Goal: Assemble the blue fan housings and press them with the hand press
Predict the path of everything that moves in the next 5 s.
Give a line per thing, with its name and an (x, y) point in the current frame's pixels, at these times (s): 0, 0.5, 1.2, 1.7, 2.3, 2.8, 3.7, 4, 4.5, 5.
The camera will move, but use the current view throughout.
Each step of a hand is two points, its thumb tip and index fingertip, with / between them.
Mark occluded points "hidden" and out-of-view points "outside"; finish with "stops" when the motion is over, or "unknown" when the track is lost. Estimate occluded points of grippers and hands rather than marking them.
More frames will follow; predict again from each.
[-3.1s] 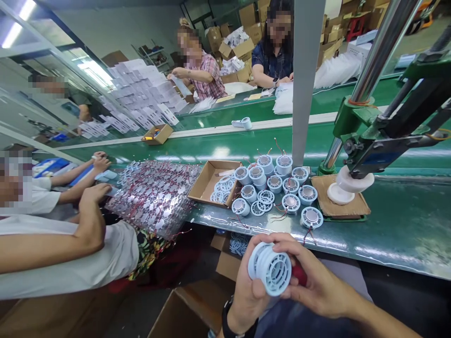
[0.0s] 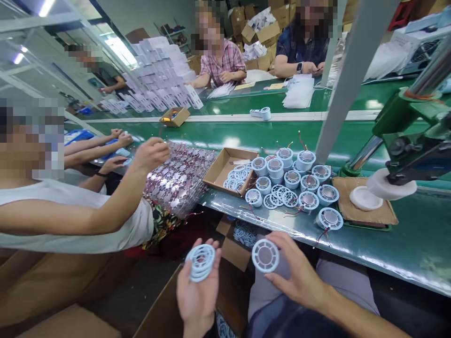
stack of blue fan grilles: (201, 262) (237, 263) (278, 271) (276, 271) (279, 278) (278, 278) (223, 273) (188, 282) (260, 266) (276, 273)
round blue fan grille: hidden hidden (282, 267) (282, 268) (283, 281) (283, 279) (238, 288) (239, 235) hidden hidden
round blue fan grille: hidden hidden hidden hidden hidden hidden hidden hidden (261, 263) (279, 271)
left hand: (196, 254)/(204, 241) (225, 256)/(238, 240) (261, 255)/(277, 246) (265, 265)/(271, 233) (269, 285)/(279, 242) (265, 277)/(283, 241) (216, 272)/(224, 252) (183, 275)/(190, 258) (246, 252)/(265, 236) (261, 254)/(281, 236)
right hand: (266, 270)/(261, 239) (267, 265)/(262, 236) (287, 290)/(279, 246) (289, 287)/(296, 236) (290, 298)/(289, 256) (291, 303)/(289, 256) (240, 309)/(239, 266) (244, 253)/(237, 233) (268, 282)/(262, 241) (283, 288)/(280, 253)

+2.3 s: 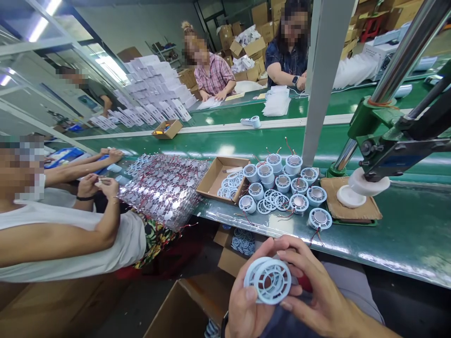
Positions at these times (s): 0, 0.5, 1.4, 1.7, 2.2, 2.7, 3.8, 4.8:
stack of blue fan grilles: (268, 280) (268, 280) (218, 282) (182, 296) (253, 271) (267, 275) (270, 273) (272, 276)
round blue fan grille: (272, 282) (272, 281) (232, 296) (235, 243) hidden hidden hidden hidden
round blue fan grille: hidden hidden hidden hidden (254, 268) (270, 273) (273, 269) (272, 275)
left hand: (257, 287)/(267, 245) (254, 280)/(272, 243) (210, 282)/(218, 261) (177, 290)/(184, 271) (238, 258)/(256, 241) (252, 258)/(270, 239) (256, 251)/(272, 236) (261, 254)/(272, 238)
right hand: (281, 299)/(276, 256) (281, 304)/(277, 257) (235, 318)/(232, 273) (241, 261)/(232, 240) (263, 287)/(253, 246) (275, 291)/(269, 255) (270, 302)/(270, 251) (263, 315)/(276, 256)

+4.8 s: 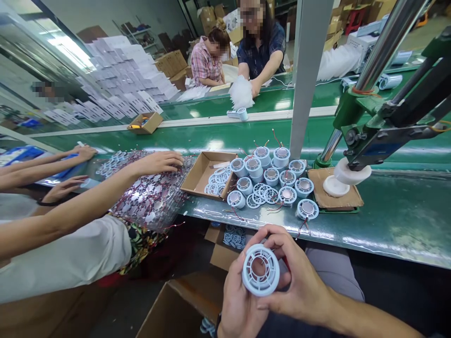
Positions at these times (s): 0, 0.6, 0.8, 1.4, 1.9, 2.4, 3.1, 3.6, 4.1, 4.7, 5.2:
stack of blue fan grilles: (260, 270) (261, 268) (260, 273) (184, 285) (209, 283) (254, 267) (266, 264) (264, 265) (265, 273) (265, 276) (265, 268)
round blue fan grille: (261, 269) (261, 267) (261, 273) (242, 269) hidden hidden hidden hidden hidden hidden hidden
round blue fan grille: hidden hidden hidden hidden hidden (255, 265) (267, 263) (266, 262) (267, 269) (270, 272) (266, 267)
left hand: (249, 249)/(261, 233) (250, 249)/(259, 231) (245, 251)/(256, 234) (180, 278)/(183, 259) (200, 276)/(207, 256) (238, 248)/(258, 235) (249, 243)/(268, 231) (249, 246)/(267, 237) (247, 251)/(268, 237) (240, 258)/(268, 242) (244, 247)/(265, 233)
right hand: (252, 310)/(263, 251) (252, 302)/(260, 255) (253, 312)/(262, 251) (238, 286)/(237, 261) (244, 252)/(241, 241) (264, 283)/(254, 242) (274, 285)/(259, 241) (271, 291)/(260, 238) (266, 299)/(274, 231) (268, 297)/(265, 251) (270, 288)/(261, 245)

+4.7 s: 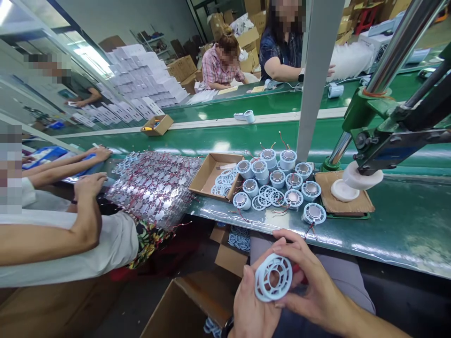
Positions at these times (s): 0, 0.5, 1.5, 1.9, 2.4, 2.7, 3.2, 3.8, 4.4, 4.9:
stack of blue fan grilles: (271, 280) (270, 272) (227, 268) (197, 283) (241, 271) (256, 270) (266, 270) (267, 277) (246, 272) hidden
round blue fan grille: (276, 276) (271, 270) (277, 252) (232, 244) hidden hidden hidden hidden hidden hidden
left hand: (246, 260)/(273, 246) (250, 249)/(271, 236) (217, 255)/(229, 241) (186, 277)/(192, 258) (222, 251)/(244, 237) (232, 245)/(263, 232) (240, 245)/(274, 231) (229, 261)/(273, 233) (244, 258)/(249, 251) unknown
right hand: (273, 301)/(271, 254) (275, 292)/(267, 248) (273, 273)/(273, 238) (238, 258)/(233, 241) (255, 290)/(247, 250) (265, 286)/(259, 247) (269, 288)/(267, 250) (274, 294)/(268, 252) (269, 288)/(257, 260) (279, 276)/(269, 267)

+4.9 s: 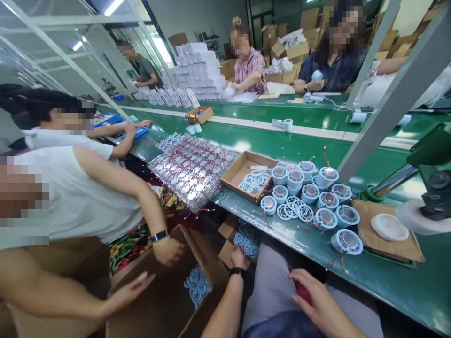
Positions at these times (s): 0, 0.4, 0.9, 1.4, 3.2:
right hand: (294, 294)/(284, 281) (294, 264)/(287, 260) (295, 249)/(288, 248) (295, 248)/(287, 247) (300, 307)/(290, 272)

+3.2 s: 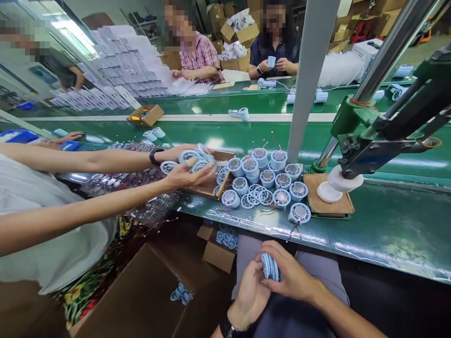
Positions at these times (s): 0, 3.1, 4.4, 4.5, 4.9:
stack of blue fan grilles: (270, 267) (238, 278) (274, 265) (274, 265) (269, 262)
left hand: (266, 259)/(268, 255) (229, 277)/(234, 261) (267, 267)/(266, 223) (263, 266)/(267, 226) (253, 253)/(267, 231)
right hand: (266, 282)/(254, 255) (244, 279)/(241, 262) (275, 287)/(274, 245) (277, 286)/(273, 245) (276, 279)/(261, 245)

